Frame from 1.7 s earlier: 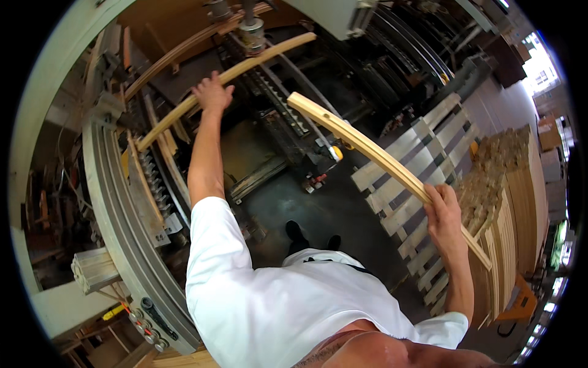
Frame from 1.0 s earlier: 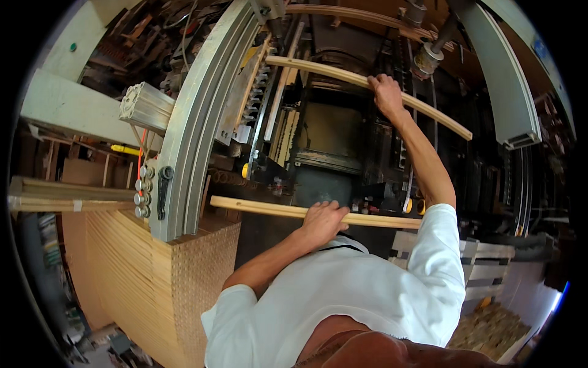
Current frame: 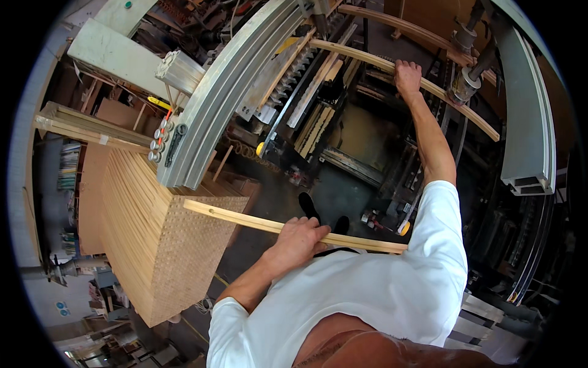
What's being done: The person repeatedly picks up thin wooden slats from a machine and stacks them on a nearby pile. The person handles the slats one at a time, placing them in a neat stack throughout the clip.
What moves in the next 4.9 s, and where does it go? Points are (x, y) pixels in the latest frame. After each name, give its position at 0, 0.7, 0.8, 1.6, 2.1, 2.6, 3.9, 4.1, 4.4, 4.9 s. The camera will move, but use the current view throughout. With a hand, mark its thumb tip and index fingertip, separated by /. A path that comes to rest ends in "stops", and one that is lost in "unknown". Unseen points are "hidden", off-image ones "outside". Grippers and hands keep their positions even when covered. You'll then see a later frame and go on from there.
curved wooden slat: (294, 231) (227, 267) (207, 275) (130, 253) (133, 230) hidden hidden hidden hidden hidden
curved wooden slat: (412, 75) (410, 69) (409, 70) (414, 76) (414, 76) (414, 76) (414, 76) (414, 78) (402, 110) (325, 196)
curved wooden slat: hidden hidden hidden hidden hidden hidden outside (402, 345) (439, 271) (414, 109)
left hand: (324, 248)/(326, 232) (240, 277)/(235, 260) (214, 287)/(207, 270) (121, 245)/(123, 248) (121, 213)/(121, 216) (233, 307)/(237, 305) (395, 107)/(395, 86) (409, 90)/(413, 66) (404, 122)/(405, 107) (349, 221)/(349, 211)
right hand: (399, 71)/(400, 67) (400, 70)/(402, 65) (394, 68)/(399, 58) (267, 245)/(268, 239) (302, 281)/(306, 275) (280, 361)/(285, 362) outside (384, 367)/(403, 361) (434, 282)/(446, 263) (401, 105)/(396, 91)

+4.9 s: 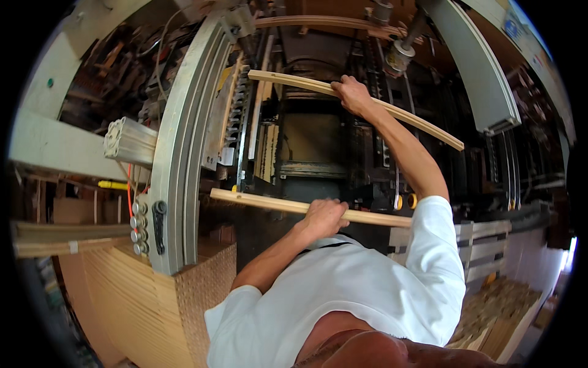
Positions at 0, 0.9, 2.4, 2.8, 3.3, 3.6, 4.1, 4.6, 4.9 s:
curved wooden slat: (317, 211) (322, 239) (153, 355) (146, 342) hidden hidden hidden hidden hidden
curved wooden slat: (361, 98) (338, 68) (343, 52) stops
curved wooden slat: hidden hidden hidden hidden hidden hidden outside outside (480, 343)
left hand: (346, 222)/(341, 214) (349, 239)/(341, 227) (139, 345)/(145, 349) (128, 330)/(130, 331) (216, 356)/(215, 349) (284, 335)/(286, 329) (360, 325)/(361, 321) (349, 292)/(349, 289) (349, 207)/(347, 196)
right hand: (344, 97)/(335, 86) (321, 67)/(317, 63) (277, 285)/(272, 276) (308, 284)/(307, 275) (308, 309)/(306, 300) (334, 329)/(334, 319) outside outside (465, 363)/(477, 357)

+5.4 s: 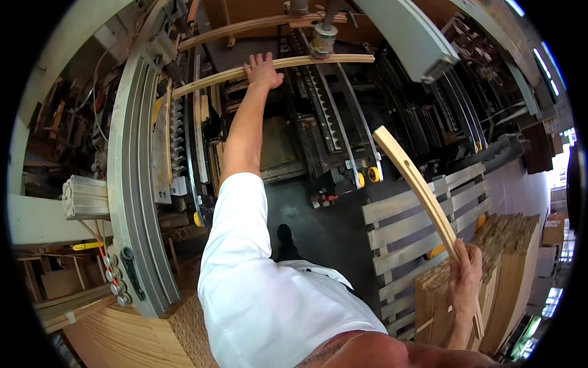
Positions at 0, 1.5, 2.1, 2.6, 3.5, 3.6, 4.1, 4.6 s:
curved wooden slat: (268, 65) (291, 252) (271, 303) outside outside outside hidden hidden
curved wooden slat: (444, 225) (271, 64) (272, 62) (267, 70) stops
left hand: (280, 76)/(268, 57) (306, 251)/(290, 241) (282, 328)/(266, 324) outside outside outside (129, 367)/(117, 361) (353, 309)/(357, 301)
right hand: (457, 262)/(460, 240) (258, 66)/(254, 64) (257, 64)/(255, 64) (226, 105)/(219, 90) (298, 311)/(290, 303) (299, 314)/(291, 306) (346, 348)/(345, 341) (473, 332)/(478, 331)

